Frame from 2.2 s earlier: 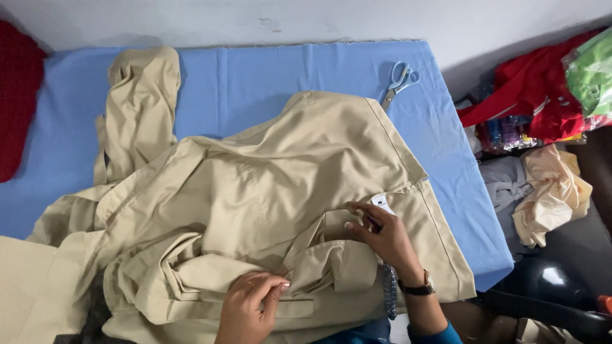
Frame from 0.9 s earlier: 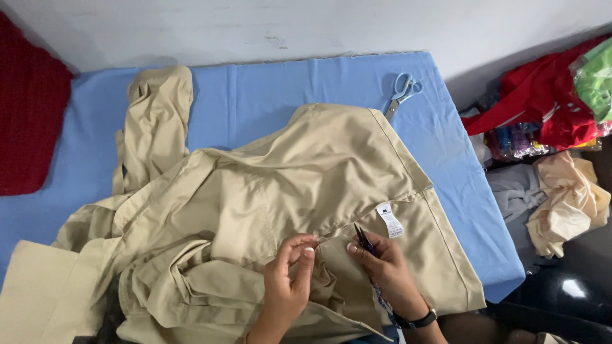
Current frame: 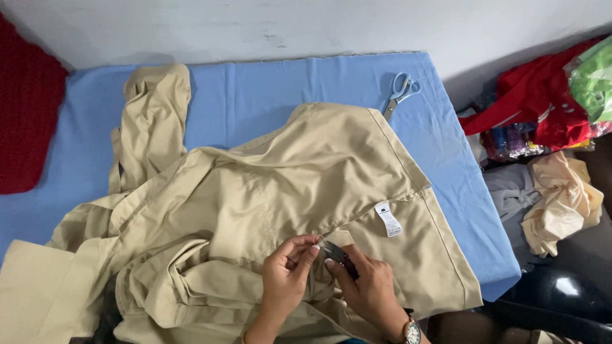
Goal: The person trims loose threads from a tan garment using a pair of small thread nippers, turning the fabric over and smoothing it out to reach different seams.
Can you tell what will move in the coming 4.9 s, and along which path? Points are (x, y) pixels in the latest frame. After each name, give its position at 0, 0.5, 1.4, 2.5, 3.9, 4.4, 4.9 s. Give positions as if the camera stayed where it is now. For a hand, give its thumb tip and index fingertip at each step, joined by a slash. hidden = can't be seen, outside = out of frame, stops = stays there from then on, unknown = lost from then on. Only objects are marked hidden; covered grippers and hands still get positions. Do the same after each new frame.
black thread nippers with blue cord: (339, 257) (334, 259) (343, 258) (376, 233) (336, 258) (366, 250) (375, 254)
left hand: (316, 249)/(317, 241) (311, 249)/(312, 248) (304, 246)/(306, 248) (312, 251)/(315, 255) (314, 249)/(316, 252) (309, 247)/(311, 247) (326, 263)/(326, 254)
right hand: (330, 264)/(341, 259) (327, 263)/(339, 263) (330, 260)/(339, 265) (356, 236)/(361, 239) (329, 262)/(330, 252) (346, 250)/(354, 237) (349, 252)/(352, 247)

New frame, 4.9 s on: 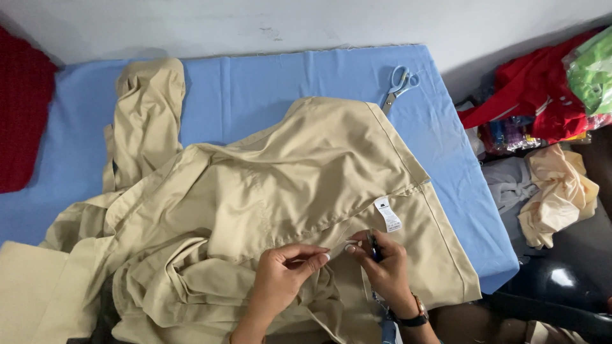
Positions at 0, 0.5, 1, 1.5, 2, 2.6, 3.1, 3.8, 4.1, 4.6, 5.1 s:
tan long-sleeved shirt: (260, 220) (253, 221) (247, 229) (246, 231) (248, 230) stops
black thread nippers with blue cord: (375, 249) (329, 341) (304, 342) (299, 330) (293, 299) (291, 297) (312, 279) (310, 282) (310, 289) (301, 299) (299, 299)
left hand: (327, 260)/(327, 251) (283, 282)/(288, 286) (282, 304)/(274, 289) (269, 300)/(271, 300) (267, 301)/(267, 304) (268, 304)/(268, 308) unknown
right hand: (350, 248)/(352, 243) (318, 315)/(314, 311) (305, 329)/(294, 319) (289, 342)/(291, 325) (293, 311)/(309, 305) (290, 308)/(307, 305) (306, 286)/(316, 295) (305, 289)/(320, 296) (302, 294)/(315, 299) (299, 309)/(312, 297) (299, 308)/(311, 295)

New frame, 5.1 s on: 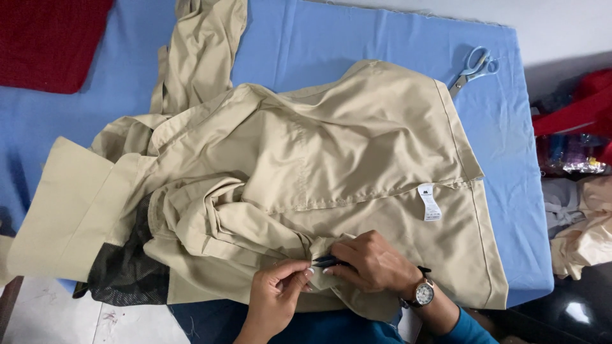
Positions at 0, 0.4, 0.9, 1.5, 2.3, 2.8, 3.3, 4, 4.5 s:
black thread nippers with blue cord: (328, 262) (351, 252) (339, 266) (454, 213) (449, 272) (473, 272) (374, 244) (386, 246) (393, 245)
left hand: (310, 273)/(314, 266) (310, 272)/(313, 266) (305, 265)/(311, 275) (274, 249)/(254, 212) (245, 238)/(233, 239) (362, 239)/(350, 213) (353, 233)/(347, 219) (351, 232)/(342, 218) (338, 254)/(333, 223)
right hand: (327, 270)/(339, 261) (348, 258)/(354, 262) (332, 287)/(341, 260) (433, 218)/(426, 205) (423, 272)/(439, 281) (450, 267)/(462, 263) (366, 246)/(374, 242) (378, 242)/(375, 249) (369, 241)/(373, 237)

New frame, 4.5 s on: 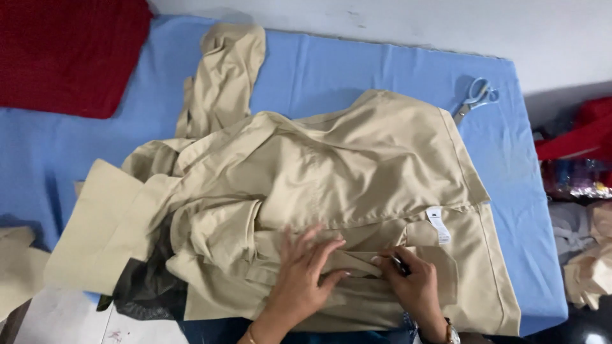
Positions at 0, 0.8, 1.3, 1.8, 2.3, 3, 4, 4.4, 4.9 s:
tan long-sleeved shirt: (304, 208) (297, 211) (290, 218) (285, 216) (290, 225) (282, 218) (285, 227) stops
black thread nippers with blue cord: (400, 265) (450, 224) (499, 273) (439, 217) (361, 237) (317, 297) (283, 278) (277, 276) (228, 288)
left hand: (346, 272)/(341, 242) (192, 247)/(198, 239) (203, 323)/(201, 305) (200, 299)/(203, 306) (162, 292)/(151, 310) (236, 329)/(240, 325) (193, 285)/(201, 280) (187, 295)/(191, 288) (189, 298)/(198, 290)
right hand: (376, 261)/(380, 257) (437, 213)/(446, 243) (473, 267)/(471, 283) (423, 219)/(426, 198) (370, 237)/(350, 236) (307, 298)/(297, 296) (264, 286)/(269, 285) (264, 289)/(270, 281) (219, 301)/(222, 287)

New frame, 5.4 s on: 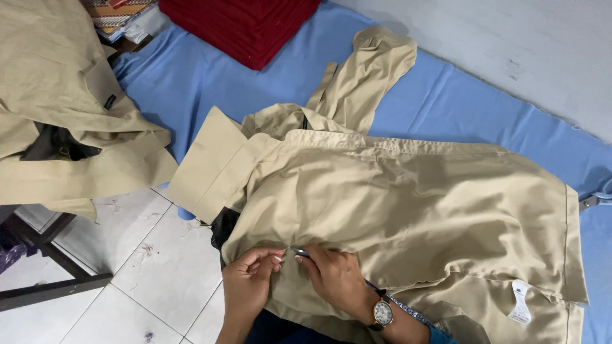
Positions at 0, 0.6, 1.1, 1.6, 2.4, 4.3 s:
tan long-sleeved shirt: (382, 231) (384, 232) (383, 232) (385, 234) (385, 234) (364, 232)
black thread nippers with blue cord: (303, 253) (298, 257) (282, 254) (307, 238) (313, 238) outside
left hand: (272, 257)/(281, 254) (262, 269)/(269, 265) (268, 272)/(273, 273) outside (255, 259)/(264, 263) (243, 216)/(215, 181)
right hand: (300, 259)/(309, 258) (296, 264)/(306, 259) (282, 259)/(295, 263) (299, 241)/(304, 238) (305, 242)/(308, 244) outside

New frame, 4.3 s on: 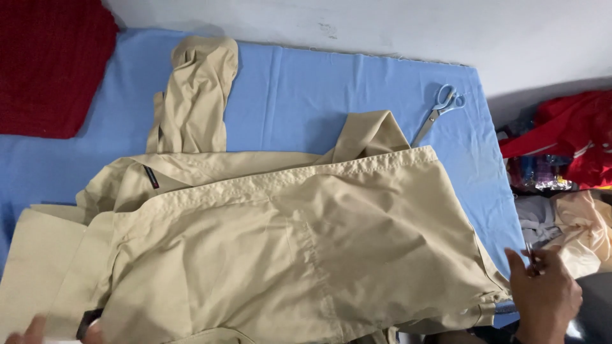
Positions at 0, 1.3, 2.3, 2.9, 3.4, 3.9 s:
black thread nippers with blue cord: (532, 261) (370, 233) (311, 228) (314, 231) (327, 228) (315, 242)
left hand: (121, 307)/(62, 292) (296, 220)/(299, 227) stops
right hand: (500, 252)/(518, 257) (360, 229)/(365, 215) (311, 235)/(318, 233) (312, 237)/(318, 237) (320, 234)/(327, 231) (312, 246)/(320, 240)

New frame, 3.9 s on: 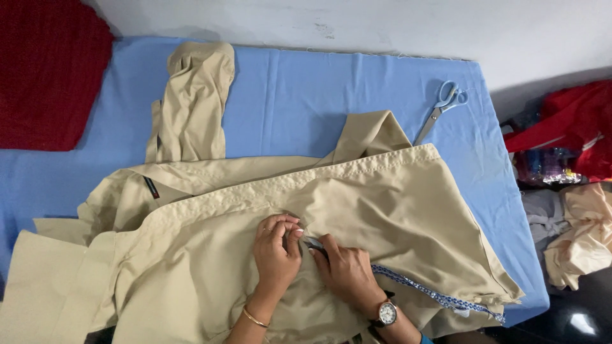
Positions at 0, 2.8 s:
black thread nippers with blue cord: (318, 247) (424, 322)
left hand: (295, 225)/(297, 232) (279, 247)/(281, 244)
right hand: (315, 252)/(322, 245) (402, 308)/(403, 303)

